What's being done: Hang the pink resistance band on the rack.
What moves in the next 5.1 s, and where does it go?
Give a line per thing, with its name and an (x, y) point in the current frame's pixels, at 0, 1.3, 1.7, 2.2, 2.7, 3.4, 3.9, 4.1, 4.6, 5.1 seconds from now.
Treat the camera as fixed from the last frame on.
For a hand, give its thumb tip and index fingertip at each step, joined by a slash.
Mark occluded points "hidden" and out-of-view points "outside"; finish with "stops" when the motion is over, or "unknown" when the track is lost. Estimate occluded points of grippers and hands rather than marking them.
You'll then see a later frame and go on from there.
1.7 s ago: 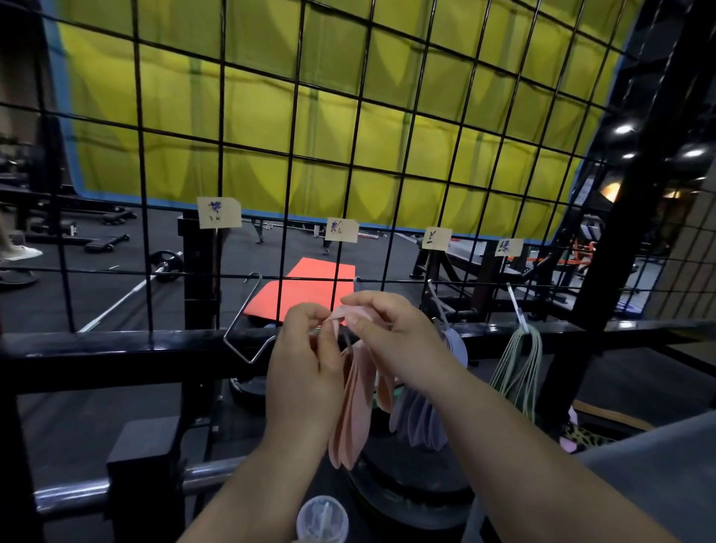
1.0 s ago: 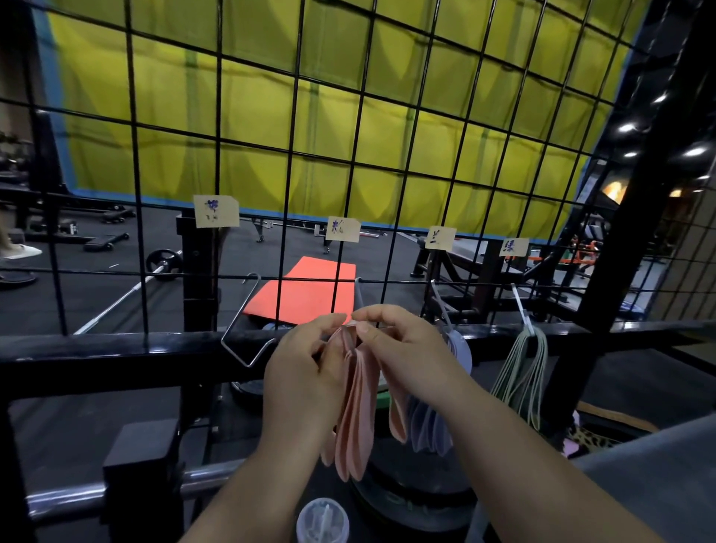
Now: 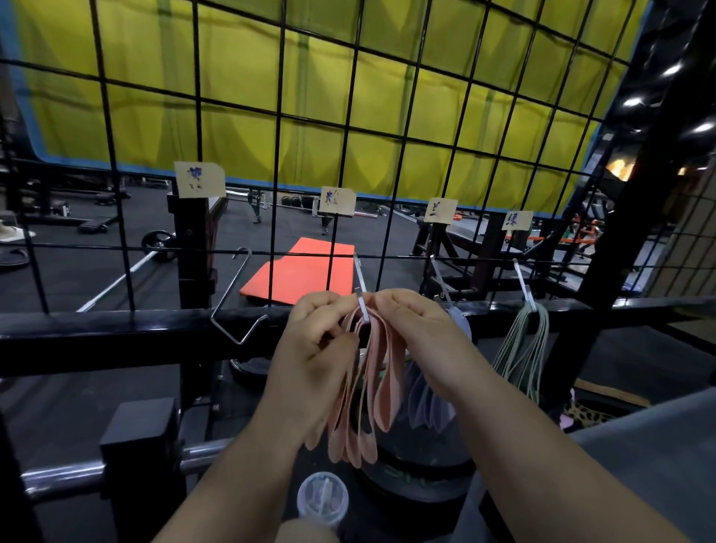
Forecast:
pink resistance bands: (364, 381) (365, 387) (364, 394) (367, 392) (361, 393) (381, 403) (373, 407) (381, 408) (367, 406) (365, 404)
left hand: (350, 333)/(373, 297) (360, 328)/(374, 293) (359, 328)/(374, 300) (360, 326)/(372, 313) (356, 326)/(378, 311) (366, 328)/(381, 311) (368, 329)/(376, 311) (363, 329)/(374, 312) (360, 324)/(368, 310) (367, 327)/(366, 316)
right hand: (377, 294)/(356, 302) (379, 311)/(374, 306) (372, 314)/(355, 326) (373, 322)/(355, 323) (378, 337)/(372, 324) (382, 325)/(375, 315) (376, 320)/(373, 315) (376, 333)/(372, 327) (378, 335)/(367, 326) (366, 325)/(368, 331)

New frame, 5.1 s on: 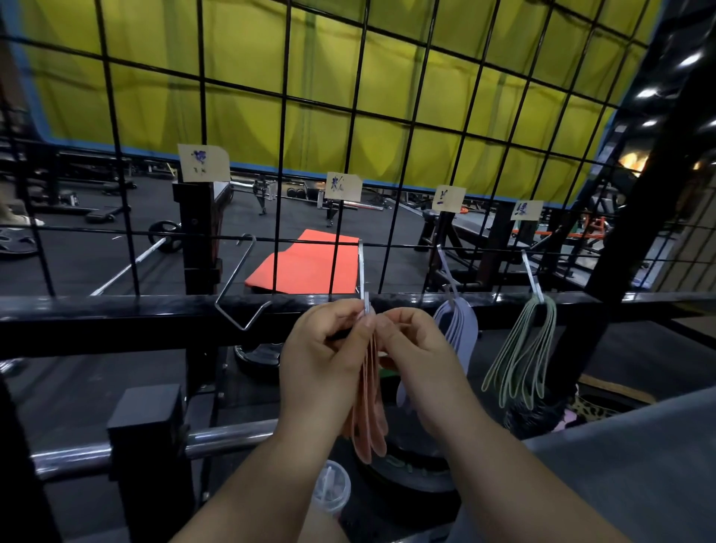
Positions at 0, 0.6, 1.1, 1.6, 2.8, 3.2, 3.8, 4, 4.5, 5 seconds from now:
pink resistance bands: (368, 392) (373, 380) (357, 336) (365, 346) (364, 386) (373, 382) (360, 352) (359, 354) (358, 357) (357, 362)
left hand: (371, 316)/(371, 304) (364, 307)/(372, 301) (354, 346)/(330, 303) (351, 347)/(351, 326) (343, 299)/(362, 306) (370, 312)/(363, 312) (365, 377)/(349, 347) (364, 384)/(339, 352) (362, 402)/(358, 390) (365, 411)/(358, 415)
right hand: (370, 313)/(372, 320) (373, 318)/(357, 322) (363, 335)/(346, 341) (362, 345)/(347, 362) (362, 357)/(355, 367) (373, 359)/(360, 368) (372, 378)/(352, 376) (371, 384)/(350, 383) (369, 399)/(351, 409) (369, 407)/(369, 431)

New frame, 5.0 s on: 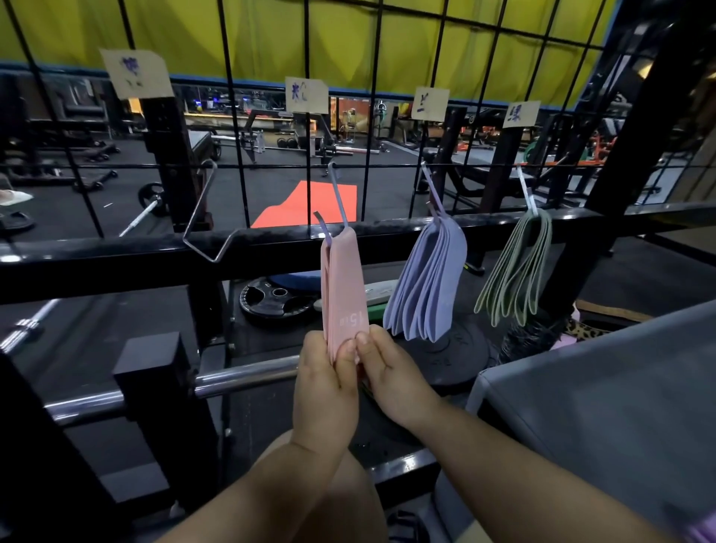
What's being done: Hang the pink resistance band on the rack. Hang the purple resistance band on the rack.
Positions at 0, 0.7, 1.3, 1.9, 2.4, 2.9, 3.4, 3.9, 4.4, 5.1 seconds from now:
pink resistance bands: (345, 296) (346, 298) (334, 338) stops
purple resistance band: hidden outside outside outside outside outside (677, 465) (530, 376) (392, 343) (289, 286)
left hand: (350, 337)/(345, 343) (348, 355)/(346, 358) (537, 389)/(520, 392) (706, 518)/(685, 491) outside/(709, 512) outside/(703, 505) outside (566, 303)/(565, 316) (390, 318)/(378, 268) (198, 253)/(166, 257)
right hand: (356, 336)/(357, 357) (380, 350)/(370, 378) (569, 392)/(556, 424) outside outside outside outside (588, 336)/(585, 313) (387, 283)/(412, 279) (217, 223)/(226, 239)

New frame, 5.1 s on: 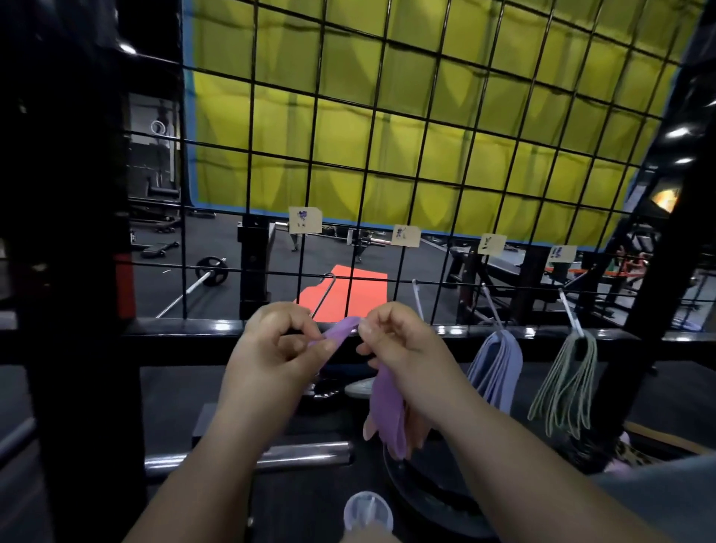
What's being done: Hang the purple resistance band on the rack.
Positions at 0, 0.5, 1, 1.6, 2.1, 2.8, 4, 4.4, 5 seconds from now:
purple resistance band: (378, 375) (342, 315) (336, 321) (321, 373) (346, 389) (348, 381) (341, 392) (324, 387) (341, 380)
left hand: (331, 344)/(316, 346) (302, 335)/(325, 331) (341, 347)/(336, 329) (334, 325)/(334, 320) (326, 357)/(329, 339) (329, 326)/(340, 322) (317, 333)/(325, 328) (312, 343)/(324, 331) (309, 312)/(320, 330)
right hand: (352, 325)/(358, 337) (352, 306)/(356, 316) (351, 311)/(347, 322) (338, 308)/(331, 314) (360, 303)/(330, 327) (343, 322)/(344, 327) (343, 354)/(330, 356) (335, 361)/(332, 387) (334, 350)/(329, 369)

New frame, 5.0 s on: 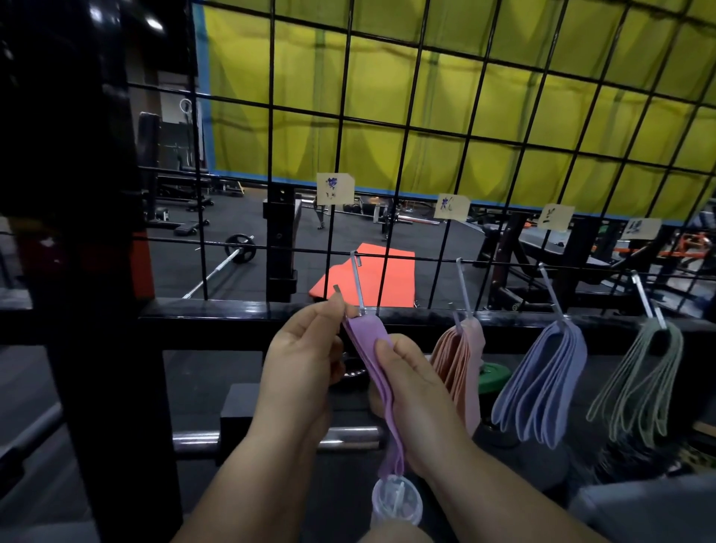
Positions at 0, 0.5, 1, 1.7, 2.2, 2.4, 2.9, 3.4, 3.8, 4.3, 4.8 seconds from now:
purple resistance band: (378, 375) (376, 366) (367, 370) (351, 396) (344, 386) (340, 382) (340, 384) (341, 385) (331, 380) stops
left hand: (341, 296)/(354, 318) (330, 292)/(342, 317) (325, 293)/(343, 324) (343, 335)/(343, 323) (336, 366)/(337, 394) (333, 405)/(340, 417) (330, 440)/(336, 425) (343, 457)/(346, 470) (358, 478)/(359, 498) (486, 485)/(477, 517) (685, 507)/outside
right hand: (369, 340)/(364, 362) (376, 335)/(371, 361) (370, 347)/(373, 375) (353, 379)/(343, 376) (346, 397)/(330, 414) (345, 412)/(334, 428) (346, 429)/(340, 461) (357, 434)/(354, 471) (381, 436)/(378, 488) (498, 459)/(505, 527) outside

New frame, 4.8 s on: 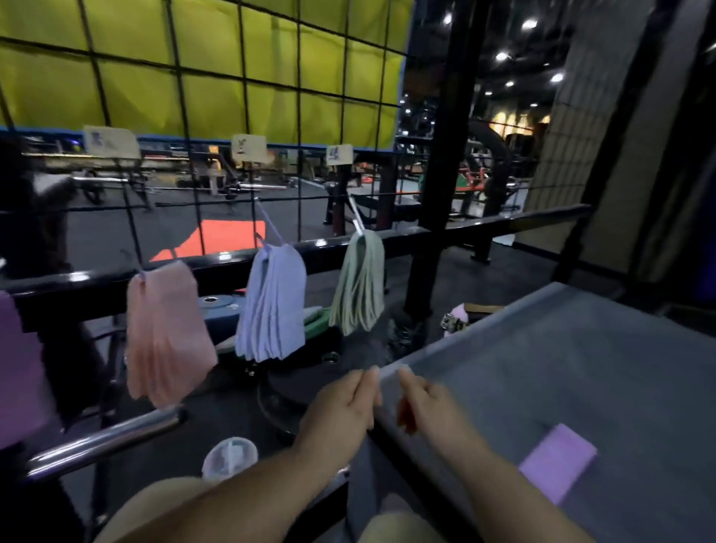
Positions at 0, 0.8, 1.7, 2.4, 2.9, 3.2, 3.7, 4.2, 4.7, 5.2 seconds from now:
purple resistance band: (557, 462) (557, 468) (541, 454) (362, 399) (212, 399) (153, 397) outside outside outside outside
left hand: (372, 365)/(375, 405) (516, 466)/(502, 458) (536, 413)/(527, 415) (388, 334)/(393, 338) (218, 321)/(206, 347) (166, 388)/(167, 346) outside outside outside outside
right hand: (401, 365)/(401, 414) (567, 515)/(556, 477) (555, 445)/(551, 426) (386, 379)/(397, 358) (231, 358)/(259, 349) (140, 348)/(188, 347) outside/(27, 345) outside outside outside

